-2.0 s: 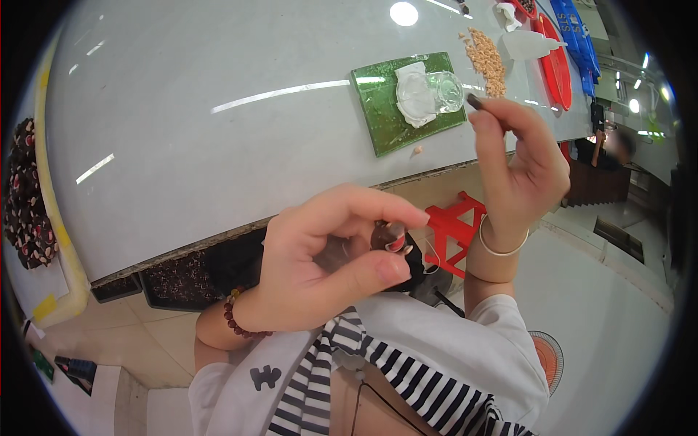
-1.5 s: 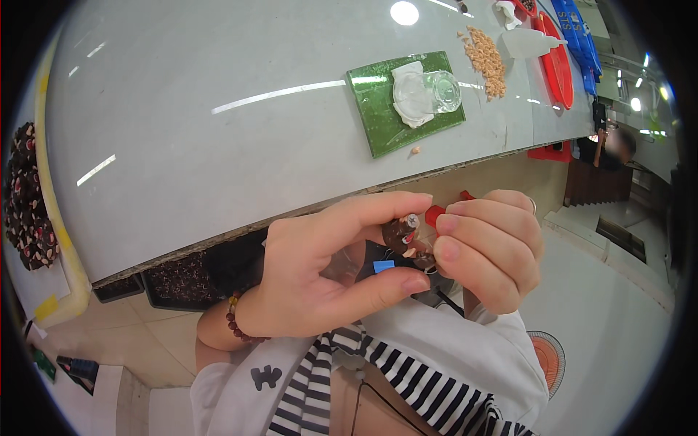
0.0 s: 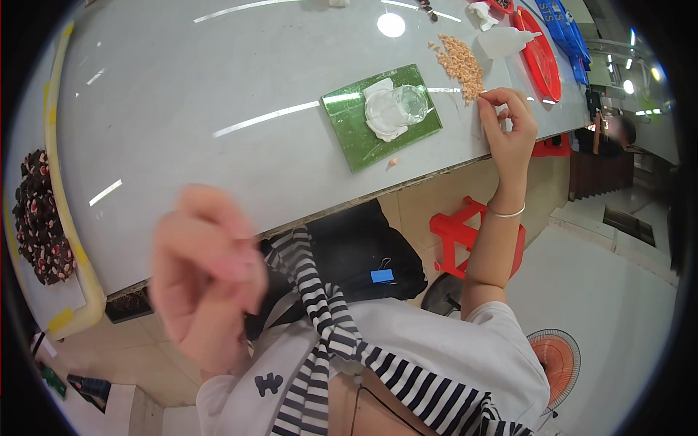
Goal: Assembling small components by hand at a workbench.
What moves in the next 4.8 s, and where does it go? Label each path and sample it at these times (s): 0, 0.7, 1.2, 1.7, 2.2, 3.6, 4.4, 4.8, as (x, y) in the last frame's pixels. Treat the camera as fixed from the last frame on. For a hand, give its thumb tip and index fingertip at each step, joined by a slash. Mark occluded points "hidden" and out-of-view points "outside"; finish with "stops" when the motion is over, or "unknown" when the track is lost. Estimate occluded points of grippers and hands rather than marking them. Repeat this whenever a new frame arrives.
brown toy figurine body: hidden hidden (359, 256) (370, 274) (364, 266) (395, 248) (394, 244) (349, 266)
tiny beige figurine limb: hidden (468, 193) (468, 135) (444, 109) (424, 110) (408, 247) (417, 238) hidden
left hand: (232, 273)/(223, 262) (374, 262)/(391, 258) (372, 284)/(379, 241) (374, 302)/(374, 254) (365, 286)/(375, 244) (387, 262)/(383, 224) (401, 275)/(394, 225) (308, 246)/(371, 240)
right hand: (486, 104)/(490, 100) (474, 185)/(483, 183) (473, 138)/(476, 130) (449, 107)/(465, 98) (434, 107)/(443, 95) (406, 258)/(425, 240) (421, 244)/(430, 224) (515, 54)/(510, 41)

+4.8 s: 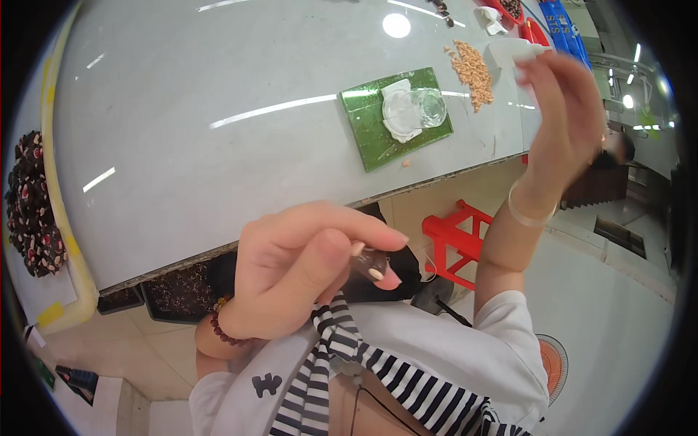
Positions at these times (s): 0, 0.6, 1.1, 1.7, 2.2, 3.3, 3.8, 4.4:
brown toy figurine body: (370, 264) (368, 237) (390, 264) (382, 248) (371, 249) (402, 273) hidden hidden
small dark figurine head: hidden hidden hidden (456, 104) (444, 111) hidden hidden hidden
left hand: (333, 243)/(389, 239) (369, 271)/(395, 232) (398, 273)/(393, 262) (383, 268)/(391, 226) (388, 279)/(375, 233) (408, 285)/(417, 248) (59, 288)/(42, 258) unknown
right hand: (531, 68)/(528, 55) (442, 184)/(447, 163) (404, 251)/(411, 243) (462, 120)/(465, 112) (455, 126)/(461, 121) (428, 259)/(430, 264) outside/(487, 434) outside

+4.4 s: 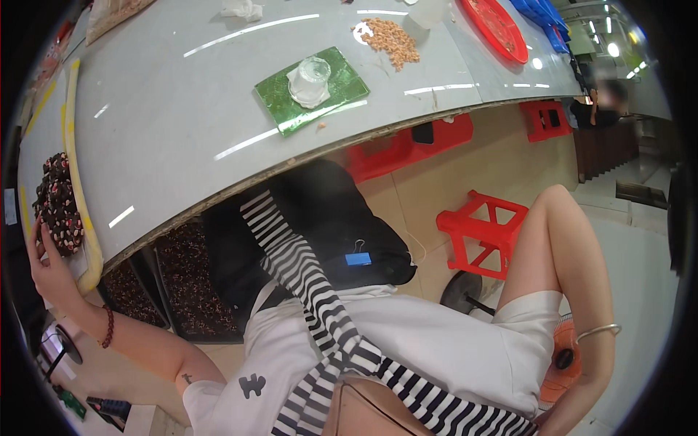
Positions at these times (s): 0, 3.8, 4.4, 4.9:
right hand: outside (473, 85)/(469, 80) (411, 79)/(410, 67) (350, 201)/(362, 173)

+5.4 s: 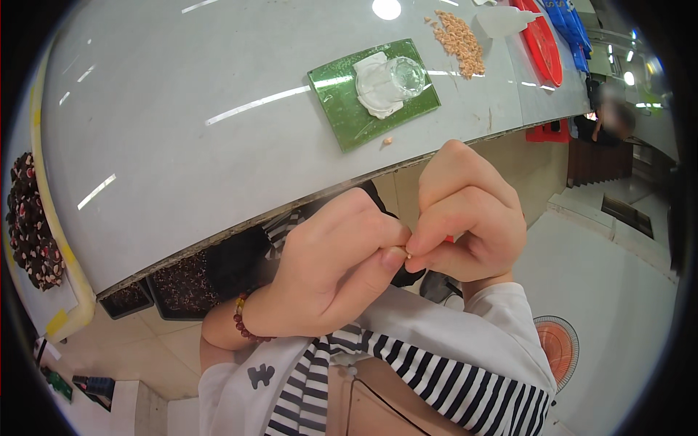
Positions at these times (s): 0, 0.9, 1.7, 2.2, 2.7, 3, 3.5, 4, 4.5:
brown toy figurine body: hidden (391, 245) (381, 250) (397, 246) (403, 240) (395, 241) (330, 276) (379, 234) (372, 227)
tiny beige figurine limb: (408, 254) (428, 84) (454, 249) (420, 252) (424, 243) (419, 239) hidden hidden hidden
left hand: (398, 248)/(404, 244) (393, 284)/(416, 231) (382, 273)/(400, 246) (345, 222)/(392, 230) (364, 215)/(405, 230) (369, 225)/(405, 228) (307, 280)/(344, 275) (369, 237)/(398, 229) (375, 241)/(396, 218)
right hand: (394, 282)/(419, 246) (432, 82)/(445, 68) (452, 246)/(457, 238) (420, 263)/(424, 241) (401, 253)/(432, 235) (541, 151)/(526, 133) outside outside (408, 199)/(398, 185)

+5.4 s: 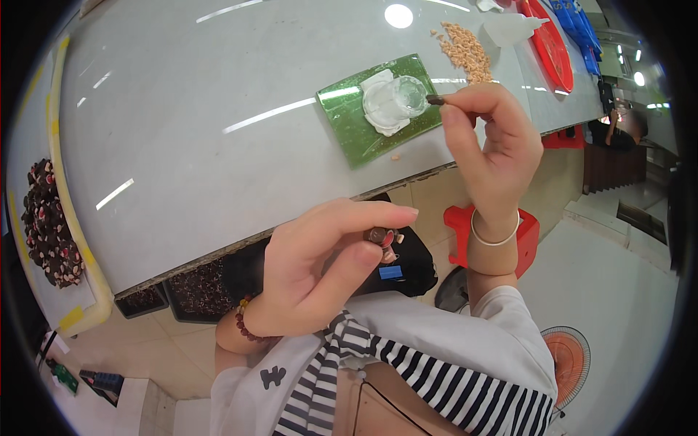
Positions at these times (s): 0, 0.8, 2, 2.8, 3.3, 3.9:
small dark figurine head: (435, 100) (409, 260) hidden hidden hidden hidden
left hand: (377, 251)/(397, 210) (390, 290)/(388, 199) (85, 315)/(60, 279) (238, 4)/outside unknown
right hand: (449, 114)/(455, 111) (427, 213)/(434, 217) (534, 99)/(560, 81) (488, 48)/(497, 36) (511, 76)/(506, 73) (518, 81)/(513, 77)

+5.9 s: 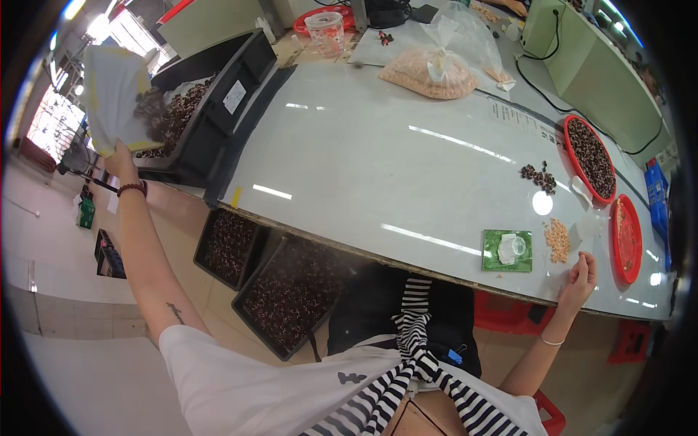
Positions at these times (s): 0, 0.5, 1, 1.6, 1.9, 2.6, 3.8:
yellow-edged tray lined with paper: (118, 100) (112, 54) (281, 173) (308, 172) stops
clear plastic cup with red print: (325, 34) (325, 34) (325, 34) (325, 34) (329, 31) (279, 21) (296, 14)
left hand: (119, 141)/(116, 147) (98, 119)/(98, 119) (202, 236)/(206, 221) (268, 128)/(256, 110) (341, 33)/(318, 6) (290, 12)/(267, 9) (416, 52)/(428, 48)

